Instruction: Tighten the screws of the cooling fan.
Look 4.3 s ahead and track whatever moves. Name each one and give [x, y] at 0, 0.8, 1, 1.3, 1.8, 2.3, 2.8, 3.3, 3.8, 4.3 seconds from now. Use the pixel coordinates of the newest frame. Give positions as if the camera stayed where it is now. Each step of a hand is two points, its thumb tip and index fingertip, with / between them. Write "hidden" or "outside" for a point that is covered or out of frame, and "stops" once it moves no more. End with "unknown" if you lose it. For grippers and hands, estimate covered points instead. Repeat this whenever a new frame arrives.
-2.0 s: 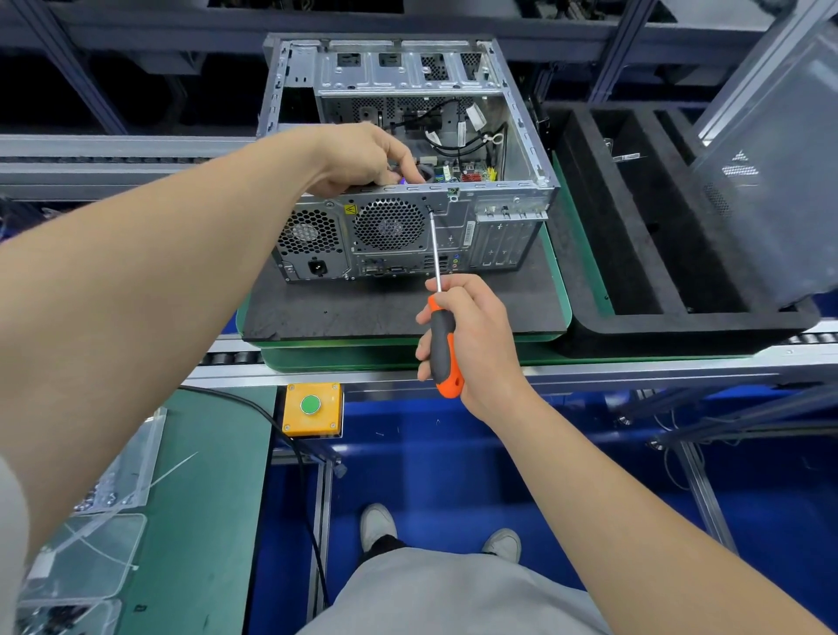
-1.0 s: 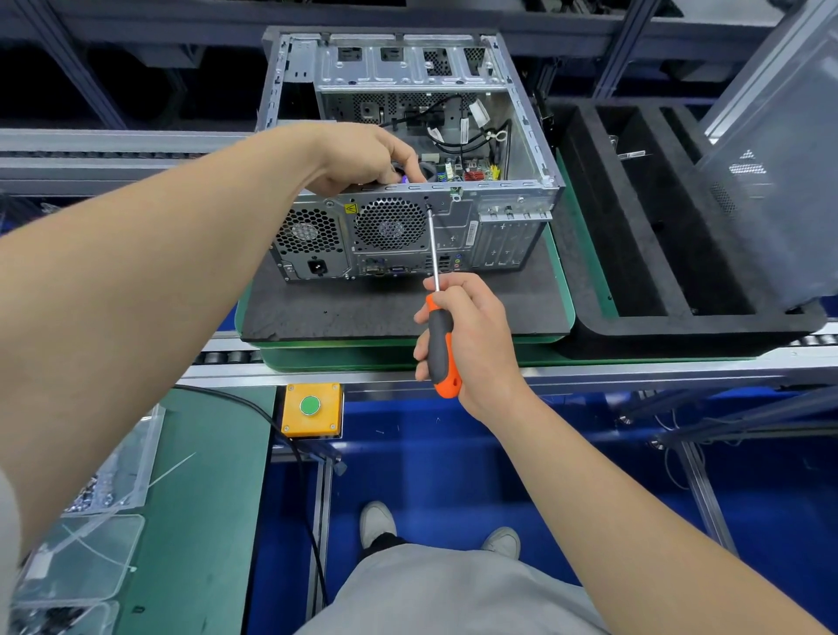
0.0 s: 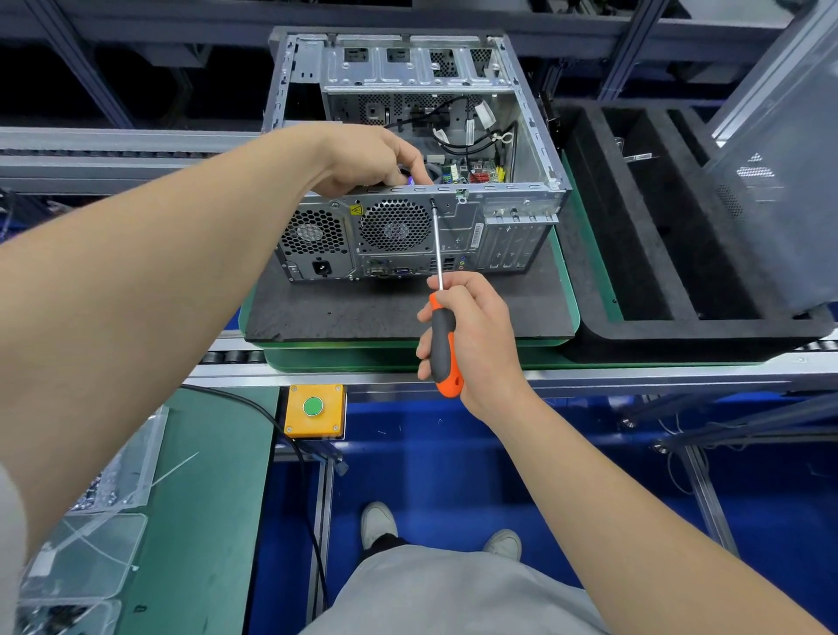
orange and black screwdriver: [443, 323] [443, 319] [443, 314] [447, 308] [451, 310] [448, 307] [436, 308] [440, 307] [445, 313] [440, 315]
left hand: [390, 185]/[419, 198] [430, 203]/[423, 203] [434, 209]/[426, 204] [420, 214]/[422, 203] [415, 186]/[423, 195] [411, 181]/[427, 185] [417, 171]/[433, 180] [416, 167]/[432, 178] [412, 180]/[434, 186] [408, 186]/[429, 193]
right hand: [437, 301]/[429, 289] [439, 293]/[424, 280] [442, 282]/[430, 279] [444, 273]/[420, 298] [458, 273]/[420, 303] [450, 275]/[416, 304] [437, 275]/[406, 298] [440, 277]/[411, 297] [444, 276]/[417, 309] [446, 271]/[406, 309]

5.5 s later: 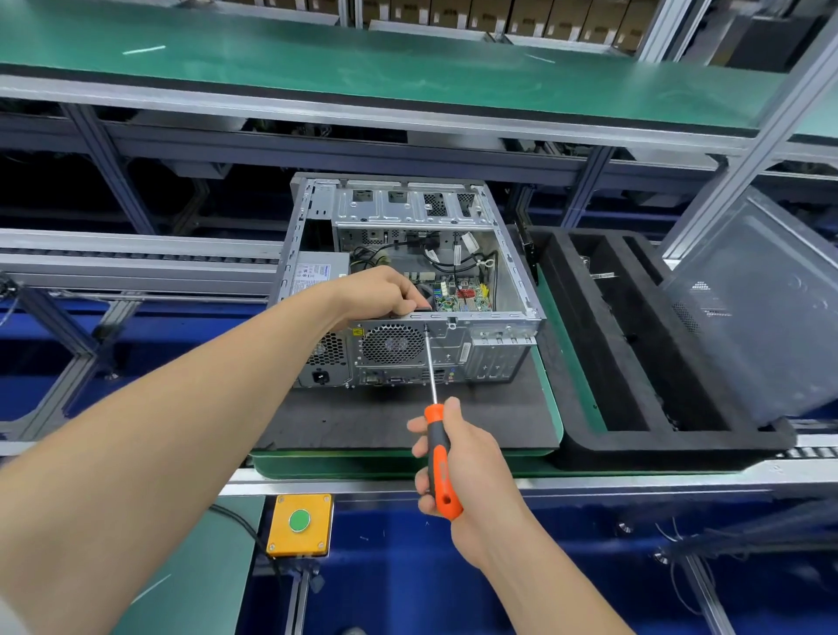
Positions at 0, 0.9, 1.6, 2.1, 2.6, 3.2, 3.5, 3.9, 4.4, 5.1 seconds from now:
left hand: [403, 312]/[417, 321] [405, 293]/[425, 301] [405, 297]/[424, 306] [406, 303]/[424, 310] [404, 308]/[424, 313] [398, 311]/[421, 314] [396, 310]/[419, 313] [391, 313]/[416, 316] stops
right hand: [447, 400]/[406, 433] [439, 393]/[400, 417] [430, 400]/[400, 419] [429, 401]/[400, 419] [432, 401]/[405, 426] [422, 397]/[418, 432] [434, 391]/[404, 426] [445, 391]/[421, 417] [450, 391]/[423, 420] [438, 392]/[410, 432]

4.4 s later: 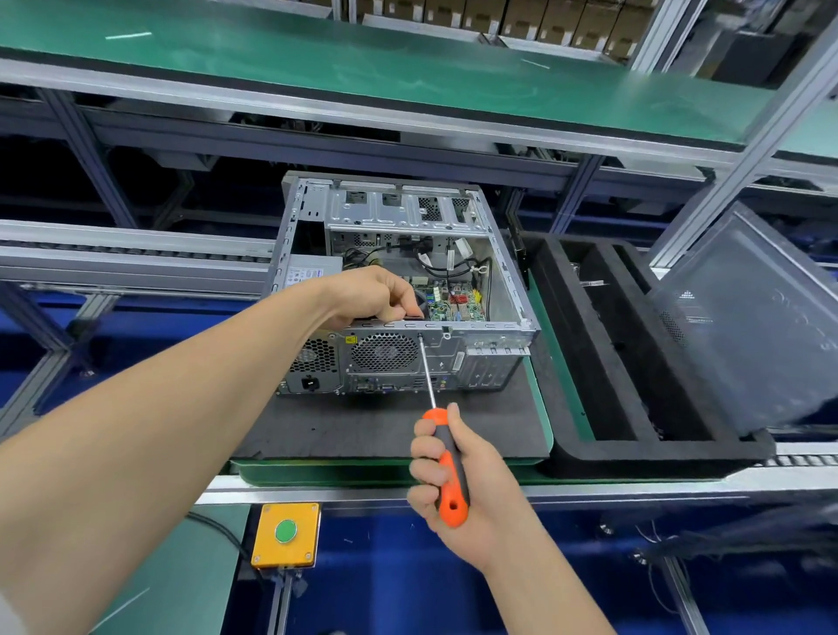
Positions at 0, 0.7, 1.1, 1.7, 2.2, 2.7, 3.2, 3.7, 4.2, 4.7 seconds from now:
orange and black screwdriver: [444, 443] [432, 446] [453, 435] [434, 446] [443, 443] [441, 439] [435, 446] [437, 442] [433, 441] [507, 429]
left hand: [380, 319]/[407, 322] [382, 321]/[407, 324] [382, 322]/[404, 324] [383, 320]/[407, 324] [384, 321]/[406, 324] [383, 320]/[406, 323] [390, 318]/[408, 322] [395, 320]/[406, 320] [394, 321]/[415, 335] [446, 292]/[449, 298]
right hand: [445, 404]/[417, 434] [433, 404]/[403, 445] [449, 411]/[422, 430] [424, 394]/[416, 437] [432, 401]/[426, 437] [441, 395]/[403, 431] [415, 402]/[418, 438] [441, 395]/[405, 439] [415, 396]/[410, 434] [499, 389]/[482, 418]

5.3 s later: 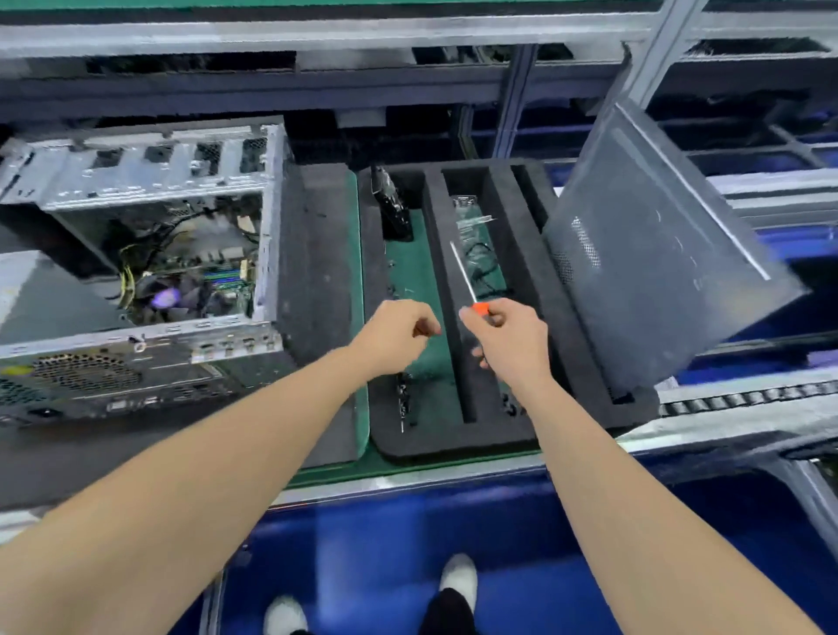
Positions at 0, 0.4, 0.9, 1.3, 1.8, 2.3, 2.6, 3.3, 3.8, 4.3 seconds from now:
orange and black screwdriver: [479, 306] [458, 307] [463, 307] [455, 270] [337, 259] [68, 367] [33, 425] [50, 454] [65, 523] [6, 562]
small silver screw: hidden hidden hidden [416, 199] [259, 174] outside outside outside [2, 378] outside
left hand: [415, 334]/[435, 331] [411, 375]/[414, 377] [414, 399]/[420, 396] [410, 207]/[412, 210] [249, 167]/[265, 180] [11, 210]/[39, 220] outside/[32, 279] outside/[28, 269] [26, 331]/[61, 347] outside/[56, 339]
right hand: [465, 309]/[470, 320] [449, 312]/[454, 322] [454, 310]/[459, 326] [442, 270]/[438, 286] [316, 258]/[338, 287] [17, 325]/[29, 352] outside/[0, 405] [14, 415]/[13, 436] [28, 487]/[42, 498] outside

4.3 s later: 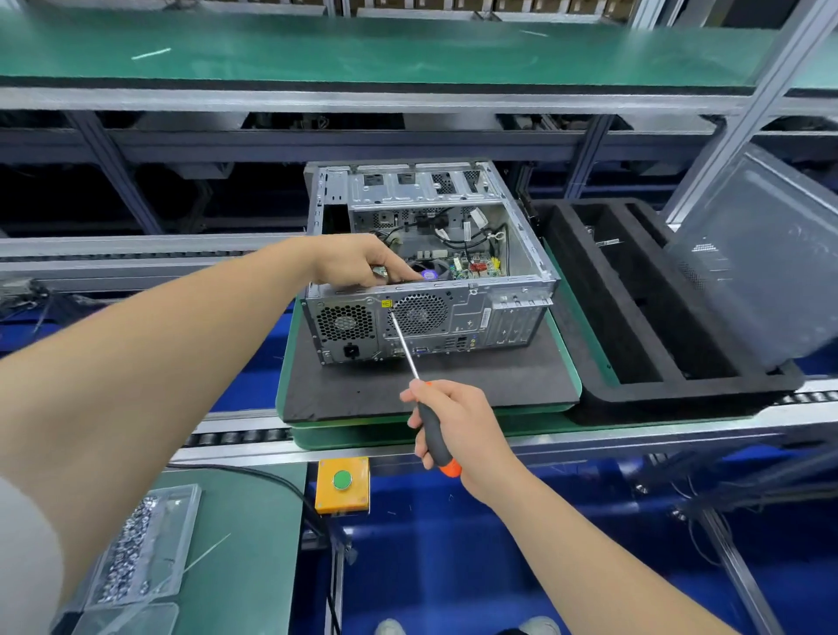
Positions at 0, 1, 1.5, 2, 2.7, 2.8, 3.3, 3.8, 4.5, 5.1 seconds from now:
orange and black screwdriver: [428, 415] [412, 405] [407, 400] [405, 395] [411, 393] [407, 392] [416, 387] [409, 391] stops
small silver screw: [393, 314] [389, 307] [386, 305] stops
left hand: [369, 281]/[423, 282] [375, 281]/[419, 281] [381, 278]/[409, 280] [370, 283]/[408, 282] [375, 282]/[408, 283] [374, 282]/[407, 282] [375, 300]/[409, 281] [385, 306]/[409, 281] [379, 300]/[408, 281] [372, 293]/[409, 285]
right hand: [413, 384]/[403, 402] [399, 372]/[388, 392] [378, 374]/[391, 390] [399, 363]/[378, 396] [415, 359]/[382, 395] [394, 355]/[386, 393] [417, 357]/[386, 389] [398, 347]/[382, 387] [387, 352]/[390, 385] [394, 342]/[388, 383]

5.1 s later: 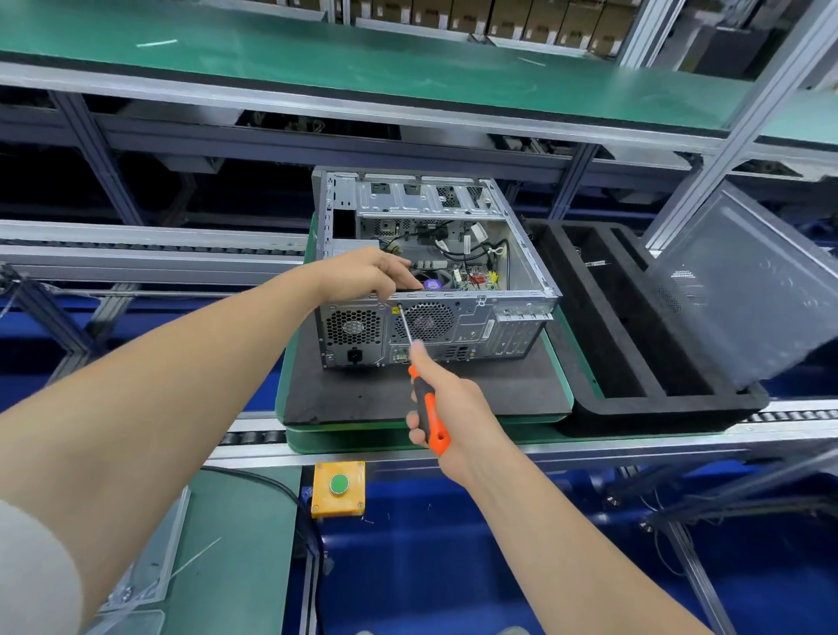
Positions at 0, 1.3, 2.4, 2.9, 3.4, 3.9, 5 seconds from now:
orange and black screwdriver: [423, 391] [620, 339] [633, 342] [631, 342] [645, 305] [620, 273] [468, 437]
small silver screw: hidden hidden hidden hidden [603, 262] [577, 217] [446, 353]
left hand: [387, 299]/[422, 293] [593, 290]/[622, 285] [565, 369]/[574, 369] [594, 364]/[597, 359] [608, 261]/[595, 263] [578, 209]/[572, 209] [447, 366]/[437, 354]
right hand: [411, 347]/[402, 387] [635, 314]/[604, 328] [628, 315]/[623, 334] [628, 315]/[623, 338] [637, 297]/[629, 304] [613, 264]/[605, 276] [452, 411]/[449, 426]

